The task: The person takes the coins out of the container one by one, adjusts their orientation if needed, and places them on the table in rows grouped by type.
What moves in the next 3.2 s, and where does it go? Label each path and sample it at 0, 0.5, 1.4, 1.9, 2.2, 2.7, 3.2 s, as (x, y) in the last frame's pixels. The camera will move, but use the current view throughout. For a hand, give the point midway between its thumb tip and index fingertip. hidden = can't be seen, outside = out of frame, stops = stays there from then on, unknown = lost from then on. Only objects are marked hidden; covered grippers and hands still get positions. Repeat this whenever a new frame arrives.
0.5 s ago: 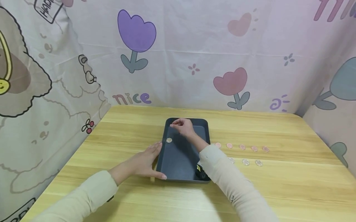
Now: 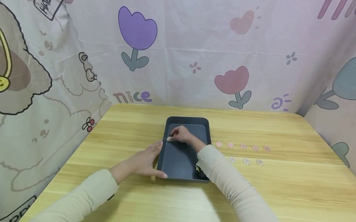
silver coin: (169, 139) (169, 140) (180, 128) (191, 131) (201, 137) (214, 142) (235, 145)
right hand: (165, 138) (167, 141) (178, 129) (190, 132) (200, 138) (215, 143) (234, 146)

